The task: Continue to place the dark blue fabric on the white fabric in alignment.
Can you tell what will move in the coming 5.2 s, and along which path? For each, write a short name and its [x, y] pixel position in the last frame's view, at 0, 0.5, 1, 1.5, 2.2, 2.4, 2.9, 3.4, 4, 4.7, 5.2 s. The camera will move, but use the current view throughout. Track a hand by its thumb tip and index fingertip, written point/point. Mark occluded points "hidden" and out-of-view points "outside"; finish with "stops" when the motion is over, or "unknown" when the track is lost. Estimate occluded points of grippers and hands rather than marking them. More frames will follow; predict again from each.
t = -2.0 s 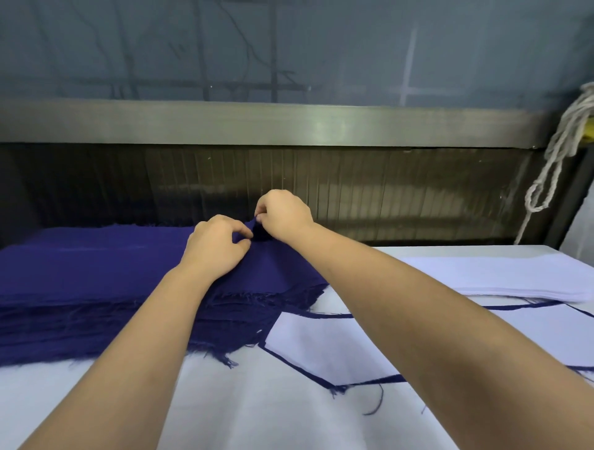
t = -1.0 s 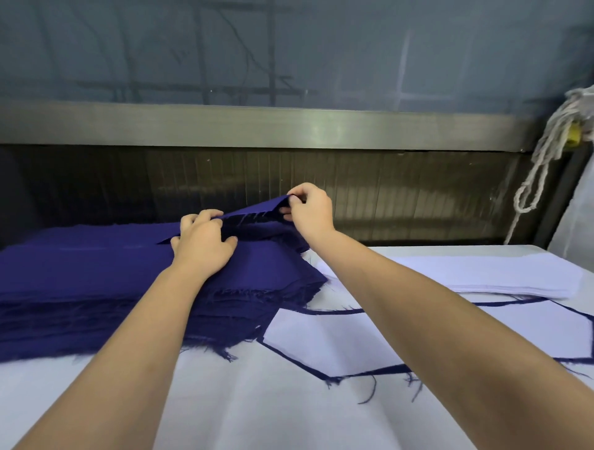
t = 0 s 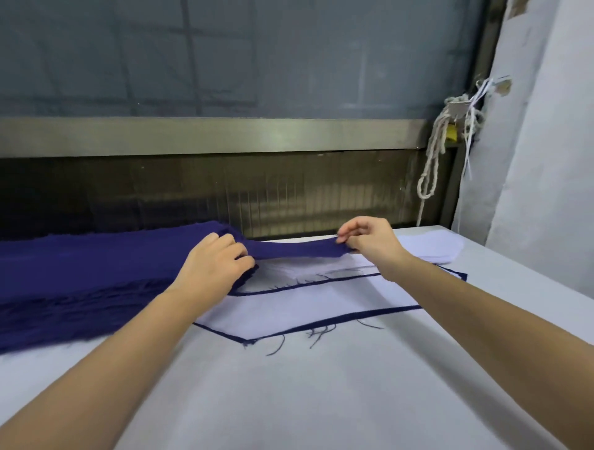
dark blue fabric strip: [243, 249] [289, 268] [312, 277] [316, 287] [324, 300] [326, 300] [329, 302] stops
left hand: [214, 279]/[239, 269] [228, 259]/[257, 260] [209, 267]/[223, 265] [220, 295]/[223, 291] [198, 297]/[210, 292] [196, 299]/[219, 298] [214, 314]/[226, 313] [217, 314]/[230, 312] [211, 321]/[225, 322] [235, 311]/[233, 314] [225, 313]/[239, 288]
right hand: [351, 244]/[340, 237] [411, 263]/[397, 262] [428, 260]/[412, 262] [445, 261]/[428, 261] [452, 272]/[426, 267] [457, 267]/[431, 263] [458, 273]/[430, 270] [466, 271]/[437, 267] [466, 274]/[436, 267] [452, 273]/[429, 269] [440, 275]/[432, 266]

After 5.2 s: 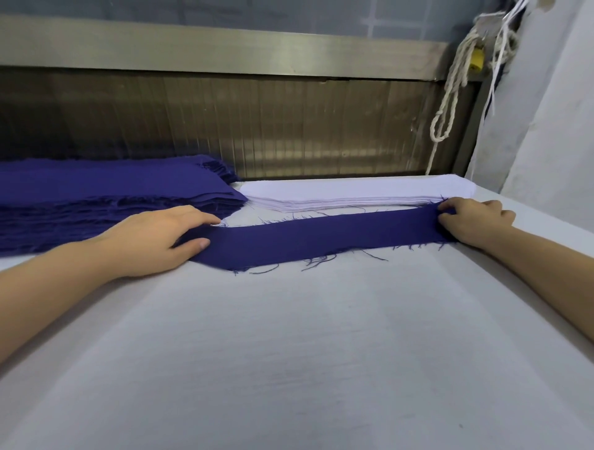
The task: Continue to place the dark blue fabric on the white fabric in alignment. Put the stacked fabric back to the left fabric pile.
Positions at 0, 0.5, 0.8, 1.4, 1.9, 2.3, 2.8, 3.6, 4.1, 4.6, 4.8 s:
dark blue fabric strip: [323, 235] [323, 236] [309, 228] [205, 190] [116, 182] [89, 185] [92, 187] [44, 189] stops
dark blue fabric strip: hidden hidden hidden hidden hidden hidden hidden [47, 154] [56, 151] [85, 143] [95, 139]
left hand: [206, 236]/[224, 214] [207, 238]/[211, 229] [189, 198]/[192, 196] [52, 158]/[59, 149] outside outside outside [120, 150]/[123, 151] [123, 149]/[124, 154] [118, 150]/[124, 162] [109, 152]/[110, 143]
right hand: [445, 216]/[437, 208] [451, 214]/[427, 202] [445, 202]/[419, 205] [328, 172]/[315, 166] [236, 167]/[221, 157] [213, 174]/[203, 161] [214, 166]/[198, 162] [189, 152]/[185, 158] [180, 126]/[180, 131] [185, 114]/[181, 119] [205, 115]/[199, 117]

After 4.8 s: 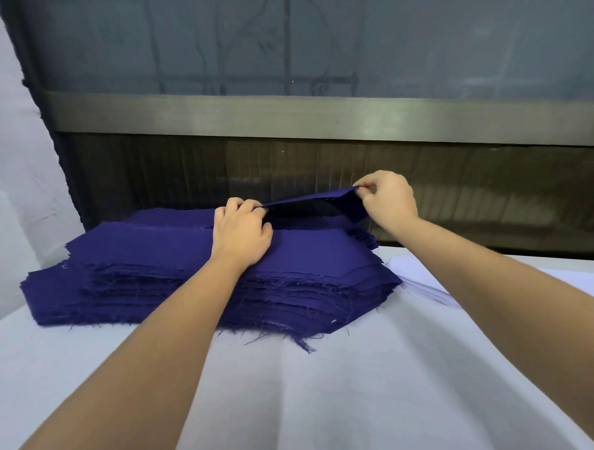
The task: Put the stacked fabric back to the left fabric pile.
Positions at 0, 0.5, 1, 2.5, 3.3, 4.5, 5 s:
dark blue fabric strip: [263, 207] [343, 222] [454, 296] [571, 370] outside stops
white fabric strip: hidden hidden hidden [582, 292] [582, 292] [591, 290] [553, 288]
left hand: [267, 216]/[265, 204] [303, 219]/[323, 217] [380, 283]/[423, 290] [413, 334]/[419, 317] [442, 342]/[443, 318] [434, 258]/[442, 258] [420, 257]/[426, 268]
right hand: [362, 184]/[353, 184] [480, 228]/[464, 225] outside/[588, 301] outside/[591, 305] [480, 292]/[471, 274] [465, 270]/[463, 258] [554, 280]/[530, 269]

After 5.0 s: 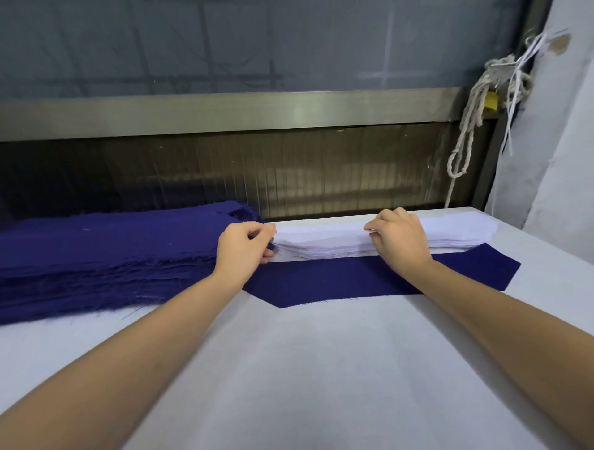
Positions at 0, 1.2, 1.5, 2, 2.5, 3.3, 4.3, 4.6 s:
white fabric strip: [367, 232] [368, 274] stops
left hand: [269, 223]/[276, 232] [260, 268]/[270, 259] [264, 263]/[271, 264] [264, 273]/[271, 266] [261, 276]/[274, 262] [257, 277]/[272, 261] [254, 276]/[271, 260] [254, 273]/[269, 265]
right hand: [375, 226]/[365, 222] [480, 250]/[462, 259] [469, 255]/[456, 254] [483, 257]/[463, 254] [489, 255]/[465, 255] [492, 261]/[468, 260] [477, 259]/[466, 254] [479, 256]/[465, 261]

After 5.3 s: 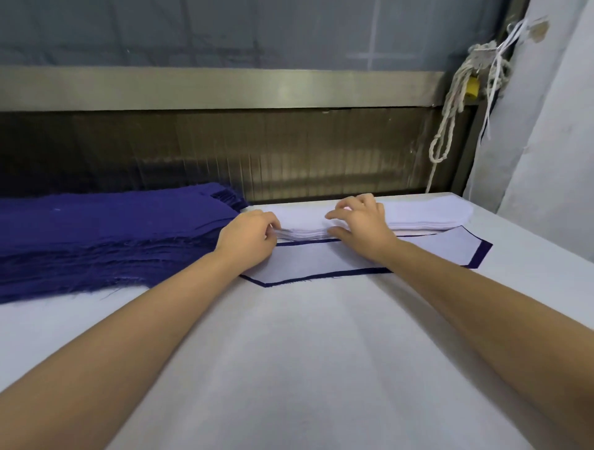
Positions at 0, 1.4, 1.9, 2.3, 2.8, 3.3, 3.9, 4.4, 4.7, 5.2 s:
white fabric strip: [357, 213] [368, 213] [372, 211] [367, 208] [348, 207] [350, 207] [346, 224] [347, 242] [347, 250] [353, 252]
left hand: [268, 227]/[277, 223] [294, 209]/[296, 183] [283, 208]/[288, 208] [269, 198]/[267, 192] [265, 207]/[271, 189] [249, 199]/[248, 191] [243, 228]/[251, 215] [244, 240]/[251, 232] [243, 247]/[251, 237] [246, 247]/[254, 238]
right hand: [329, 224]/[324, 213] [318, 212]/[317, 216] [318, 200]/[316, 202] [325, 194]/[316, 186] [348, 195]/[342, 194] [392, 198]/[388, 194] [424, 233]/[414, 219] [443, 233]/[432, 222] [443, 242]/[432, 229] [467, 233]/[449, 218]

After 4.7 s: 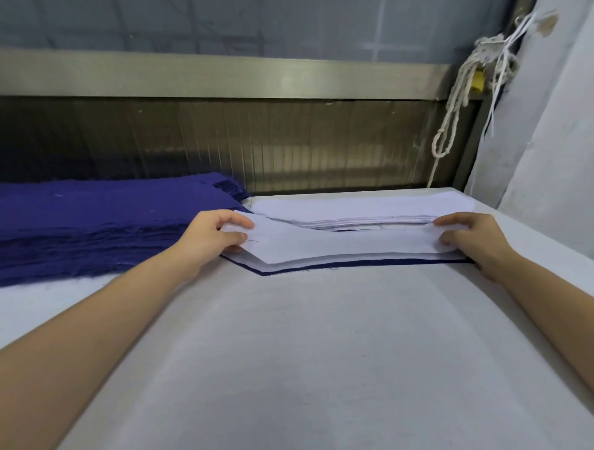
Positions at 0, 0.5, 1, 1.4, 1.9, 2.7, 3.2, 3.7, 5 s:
white fabric strip: [348, 242] [353, 245] [355, 245] [355, 246] [354, 245] [354, 245] [354, 246] [354, 245] [307, 257]
left hand: [244, 236]/[252, 226] [247, 236]/[255, 228] [249, 238]/[260, 231] [252, 237]/[258, 232] [249, 241]/[255, 229] [247, 248]/[259, 226] [240, 242]/[268, 242] [255, 247]/[266, 242] [176, 174]/[178, 172]
right hand: [443, 236]/[433, 223] [468, 227]/[450, 212] [469, 228]/[452, 217] [472, 229]/[456, 214] [474, 229]/[461, 210] [473, 235]/[458, 218] [471, 233]/[449, 223] [455, 231]/[447, 232] [218, 176]/[205, 169]

